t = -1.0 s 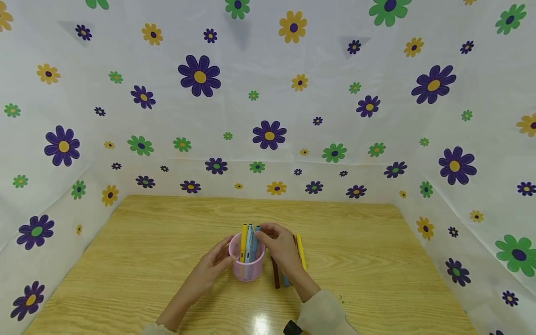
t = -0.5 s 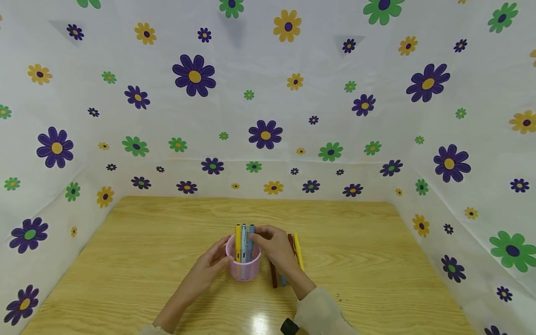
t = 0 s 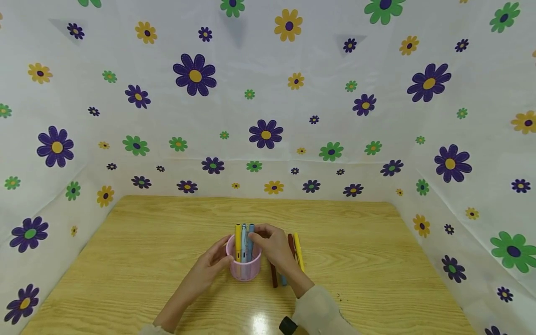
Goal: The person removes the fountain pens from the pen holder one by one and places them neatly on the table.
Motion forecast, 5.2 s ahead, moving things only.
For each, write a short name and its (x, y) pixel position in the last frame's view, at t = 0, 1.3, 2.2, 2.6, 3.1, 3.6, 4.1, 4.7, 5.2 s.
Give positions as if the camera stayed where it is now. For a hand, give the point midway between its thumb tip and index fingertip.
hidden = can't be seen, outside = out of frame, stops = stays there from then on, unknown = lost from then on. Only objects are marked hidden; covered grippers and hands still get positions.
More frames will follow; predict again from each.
steel-blue fountain pen: (250, 244) (295, 219) (309, 226) (316, 230) (320, 233) (320, 242) (319, 247) (316, 253) (315, 255)
right hand: (253, 230) (302, 203) (316, 207) (322, 209) (325, 214) (323, 221) (321, 226) (317, 231) (315, 232)

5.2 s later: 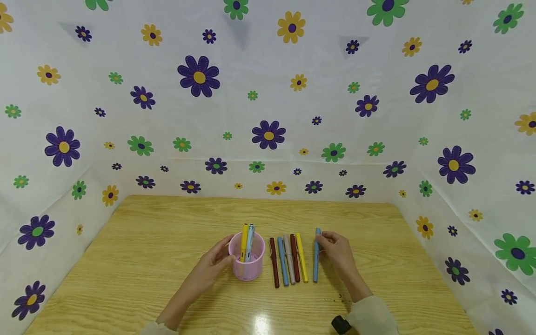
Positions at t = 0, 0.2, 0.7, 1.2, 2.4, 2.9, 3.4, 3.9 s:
right hand: (317, 233) (316, 233) (314, 235) (314, 237) (296, 226) (271, 223) (258, 224) (253, 229)

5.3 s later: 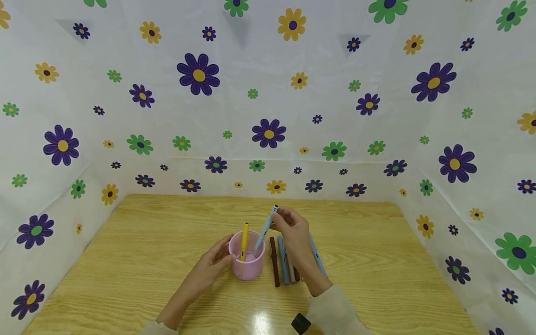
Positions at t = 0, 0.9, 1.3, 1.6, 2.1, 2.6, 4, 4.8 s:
pale blue fountain pen: (265, 228) (302, 222) (320, 227) (332, 229) (342, 231) (348, 232) (346, 242) (342, 246)
right hand: (274, 212) (316, 206) (332, 209) (344, 211) (353, 213) (359, 213) (355, 223) (348, 227)

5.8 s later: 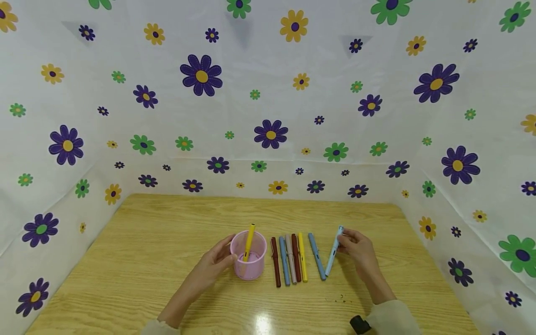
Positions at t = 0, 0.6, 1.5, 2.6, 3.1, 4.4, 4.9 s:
pale blue fountain pen: (334, 250) (330, 252) (327, 256) (322, 256) stops
right hand: (339, 231) (333, 231) (326, 235) (327, 231) (315, 226) (265, 224) (254, 226)

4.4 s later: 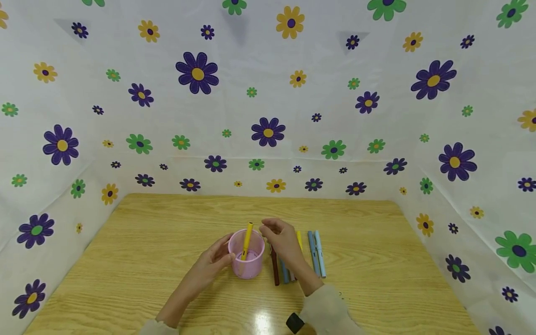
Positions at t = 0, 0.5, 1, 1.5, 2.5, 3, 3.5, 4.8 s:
yellow fountain pen: (247, 241) (247, 241) (246, 242) (249, 239) (259, 226) (266, 222) (274, 223) (299, 230)
right hand: (263, 223) (252, 224) (250, 227) (254, 223) (266, 211) (275, 206) (283, 205) (307, 207)

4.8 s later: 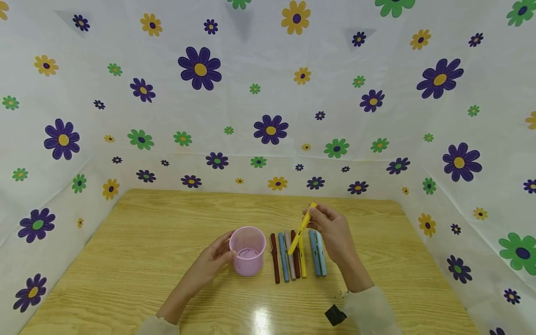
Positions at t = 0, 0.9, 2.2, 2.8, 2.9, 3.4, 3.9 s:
yellow fountain pen: (301, 229) (331, 236) (339, 249) (336, 250) (336, 251) stops
right hand: (309, 206) (336, 214) (341, 225) (339, 227) (338, 227) (334, 227) (330, 228)

